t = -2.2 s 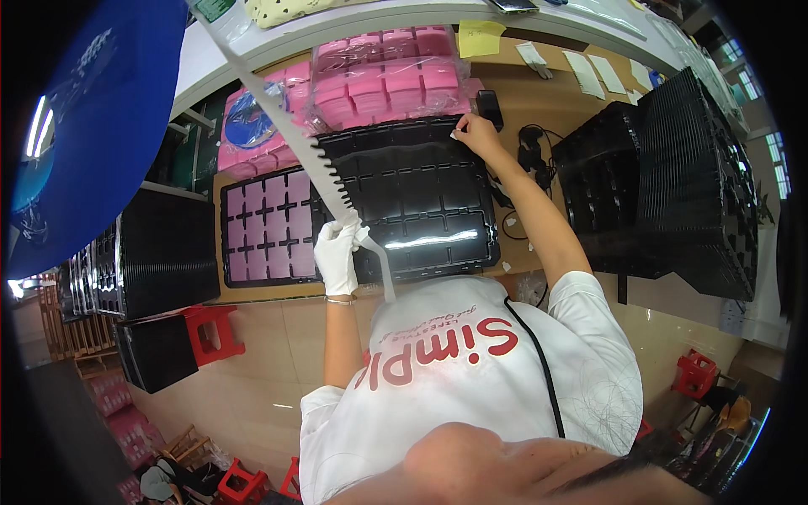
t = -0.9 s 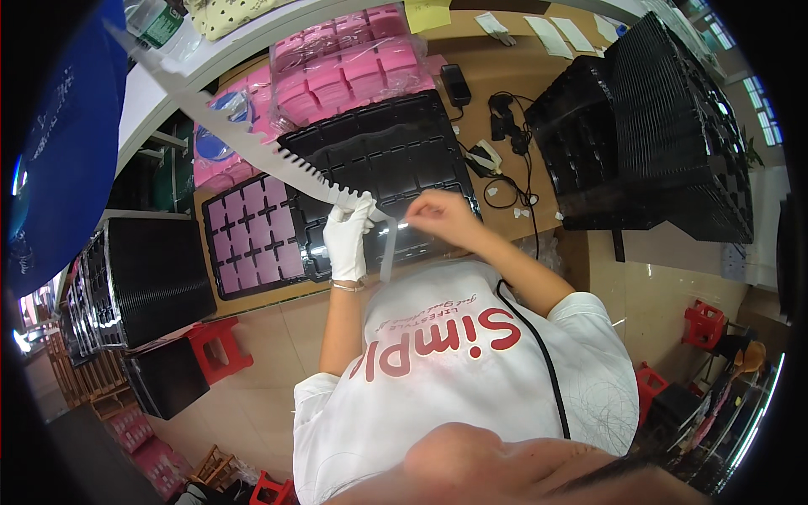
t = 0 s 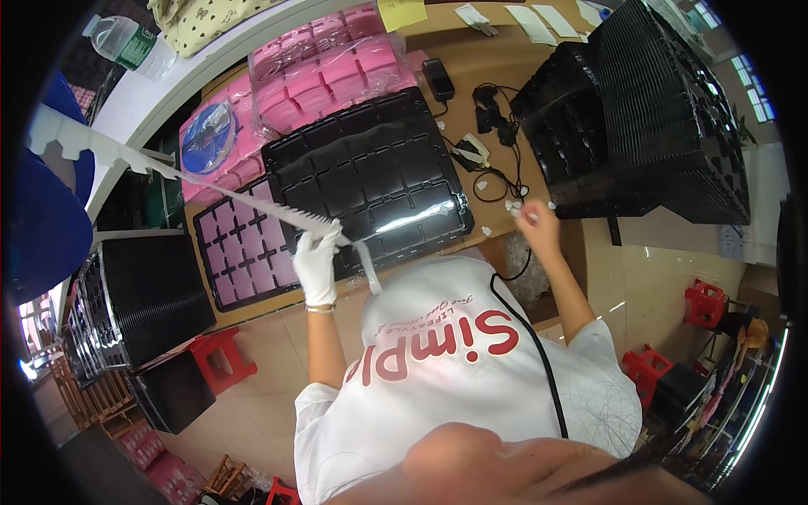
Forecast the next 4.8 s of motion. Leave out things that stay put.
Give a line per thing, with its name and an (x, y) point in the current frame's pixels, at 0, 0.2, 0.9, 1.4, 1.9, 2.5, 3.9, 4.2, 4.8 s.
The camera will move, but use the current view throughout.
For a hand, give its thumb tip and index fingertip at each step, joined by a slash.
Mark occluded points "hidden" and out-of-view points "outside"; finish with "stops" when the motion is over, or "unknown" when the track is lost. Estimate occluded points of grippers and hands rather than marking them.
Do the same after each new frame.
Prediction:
white notched sticker strip: (246, 201) (171, 242) (180, 358) (202, 216) stops
black plastic tray: (366, 179) (366, 179) (366, 179) (366, 179) (366, 179) (366, 179) (366, 179) (363, 184) (220, 219)
pink foam grid sheet: hidden hidden hidden (329, 88) (325, 102) (354, 152) (362, 180) (364, 181) (220, 217)
left hand: (336, 226)/(333, 231) (312, 272)/(307, 277) (331, 324)/(326, 326) (295, 327)/(282, 319) (241, 168)/(286, 145) (302, 207)/(299, 223) (321, 231)/(313, 209) (303, 267)/(295, 265) (179, 299)/(180, 295)
right hand: (515, 217)/(523, 211) (554, 256)/(563, 247) (341, 76)/(339, 74) (339, 69)/(339, 64) (366, 97)/(373, 81) (434, 173)/(437, 161) (437, 195)/(427, 172) (462, 211)/(468, 185) (479, 181)/(483, 158)

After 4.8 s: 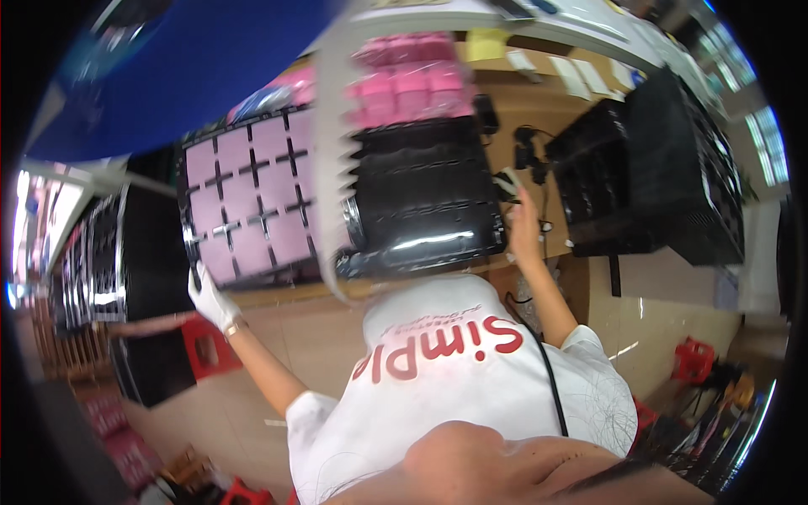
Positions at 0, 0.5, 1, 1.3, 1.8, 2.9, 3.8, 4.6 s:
white notched sticker strip: (332, 158) (332, 158) (332, 158) (332, 158) (355, 166) (343, 160) (320, 162) (300, 188)
black plastic tray: (263, 196) (276, 234) (278, 231) stops
pink foam grid sheet: (260, 196) (275, 234) (276, 232) stops
left hand: (199, 266)/(199, 264) (223, 280)/(220, 282) (336, 261)/(322, 235) (330, 240)/(314, 227) (370, 281)/(363, 267) (314, 244)/(311, 235) (298, 252)/(297, 242) (294, 259)/(297, 252)
right hand: (516, 206)/(521, 187) (509, 218)/(509, 198) (498, 220)/(499, 198) (477, 209)/(475, 187) (399, 258)/(379, 241) (376, 262)/(375, 259) (353, 167)/(353, 163) (360, 250)/(362, 245)

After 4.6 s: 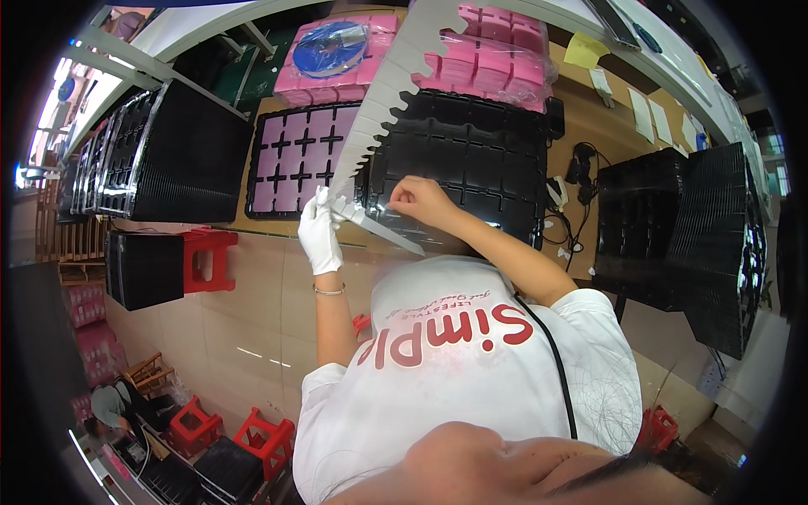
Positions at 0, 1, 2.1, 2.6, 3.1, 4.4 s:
white notched sticker strip: (372, 120) (408, 124) (407, 112) (401, 120) (430, 124) (394, 121)
left hand: (325, 197)/(329, 190) (348, 196)/(350, 190) (381, 188)/(384, 179) (399, 185)/(395, 176) (419, 192)/(418, 179) (408, 204)/(411, 197)
right hand: (394, 207)/(398, 204) (396, 198)/(402, 194) (500, 150)/(500, 147) (519, 133)/(523, 131) (483, 200)/(470, 195) (559, 260)/(565, 258)

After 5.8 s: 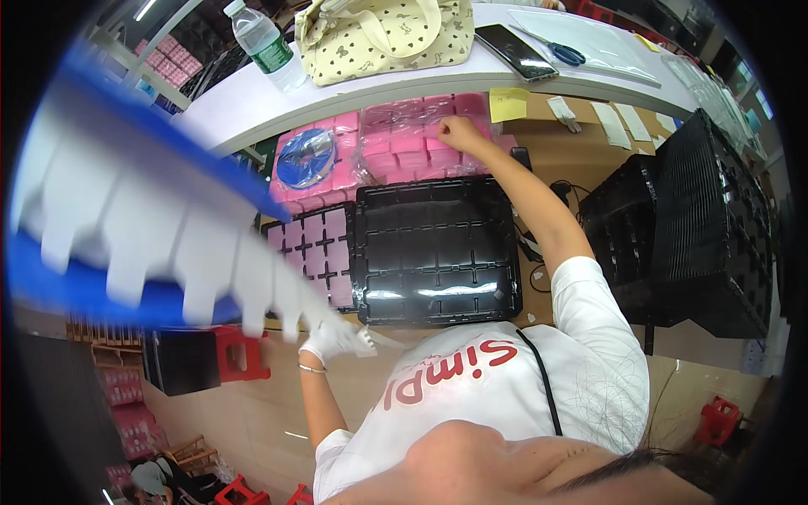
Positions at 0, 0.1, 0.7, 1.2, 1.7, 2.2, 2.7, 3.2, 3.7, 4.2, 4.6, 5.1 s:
white notched sticker strip: (246, 265) (371, 225) (371, 225) (371, 225) (371, 225) (371, 225) (371, 225) (371, 225) (371, 225) (371, 225) (371, 225) (338, 230)
black plastic tray: (436, 250) (436, 250) (436, 250) (436, 250) (436, 250) (436, 250) (436, 250) (307, 241) (321, 257) (309, 262) stops
pink foam grid sheet: (419, 149) (421, 150) (425, 183) (438, 246) (439, 249) (439, 247) (438, 248) (308, 240) (321, 257) (308, 262) stops
left hand: (358, 340)/(354, 332) (327, 296)/(320, 289) (362, 208)/(361, 208) (378, 296)/(369, 312) (349, 253)/(337, 249) (390, 238)/(380, 218) (360, 299)/(348, 295) (242, 290)/(240, 288) (272, 300)/(260, 306) (368, 289)/(355, 260) (377, 297)/(374, 275) (364, 280)/(372, 275)
right hand: (440, 136)/(442, 133) (443, 140)/(446, 137) (479, 208)/(488, 200) (502, 290)/(513, 273) (525, 248)/(533, 242) (487, 226)/(490, 204) (516, 284)/(527, 265) (527, 268)/(535, 245) (525, 281)/(534, 260) (504, 281)/(510, 256) (451, 281)/(445, 267) (407, 314)/(407, 310)

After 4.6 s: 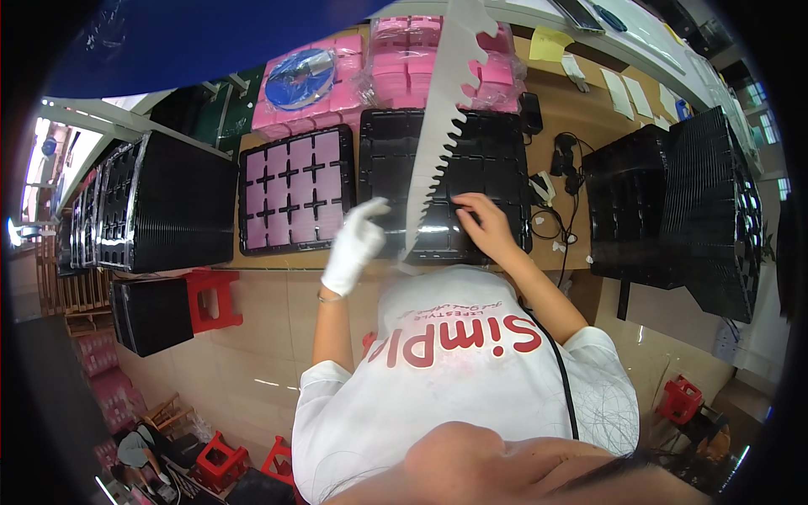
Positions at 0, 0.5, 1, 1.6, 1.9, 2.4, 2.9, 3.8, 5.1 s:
white notched sticker strip: (438, 133) (359, 143) (384, 136) (376, 122) (375, 134) (379, 130) (377, 142) (373, 151) (398, 135)
left hand: (385, 226)/(380, 203) (370, 208)/(376, 203) (375, 210)/(377, 215) (344, 225)/(344, 217) (341, 225)/(339, 217) (344, 221)/(346, 222) (348, 226)/(349, 221) (345, 229)/(345, 229) (411, 202)/(408, 196)
right hand: (462, 215)/(457, 199) (414, 248)/(413, 243) (416, 234)/(419, 229) (387, 124)/(390, 123) (391, 139)/(394, 137) (388, 125)/(390, 123) (386, 215)/(381, 217) (388, 237)/(391, 231) (494, 129)/(497, 127)

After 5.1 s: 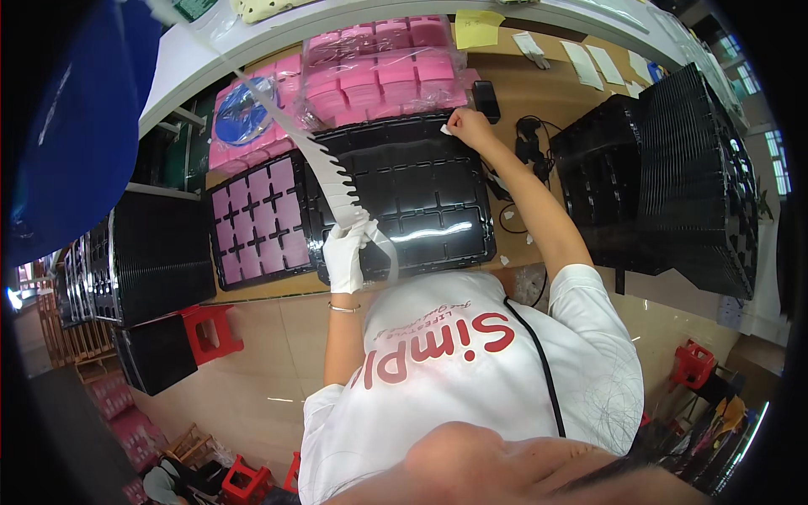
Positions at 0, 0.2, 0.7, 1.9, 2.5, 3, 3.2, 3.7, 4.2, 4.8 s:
white notched sticker strip: (322, 167) (262, 175) (304, 171) (293, 69) (298, 78) (272, 181) (259, 238) (243, 204) (360, 174) (354, 183)
left hand: (363, 221)/(362, 215) (365, 218)/(362, 216) (364, 215)/(365, 219) (419, 124)/(423, 129) (432, 111)/(436, 118) (427, 121)/(431, 117) (416, 153)/(421, 142) (412, 232)/(410, 240) (340, 314)/(343, 307) (374, 292)/(376, 288)
right hand: (448, 127)/(452, 124) (449, 130)/(453, 127) (459, 121)/(455, 123) (467, 150)/(456, 139) (458, 154)/(449, 143) (458, 151)/(463, 135) (443, 169)/(445, 163) (444, 274)/(444, 269) (468, 227)/(474, 225) (472, 243)/(474, 243)

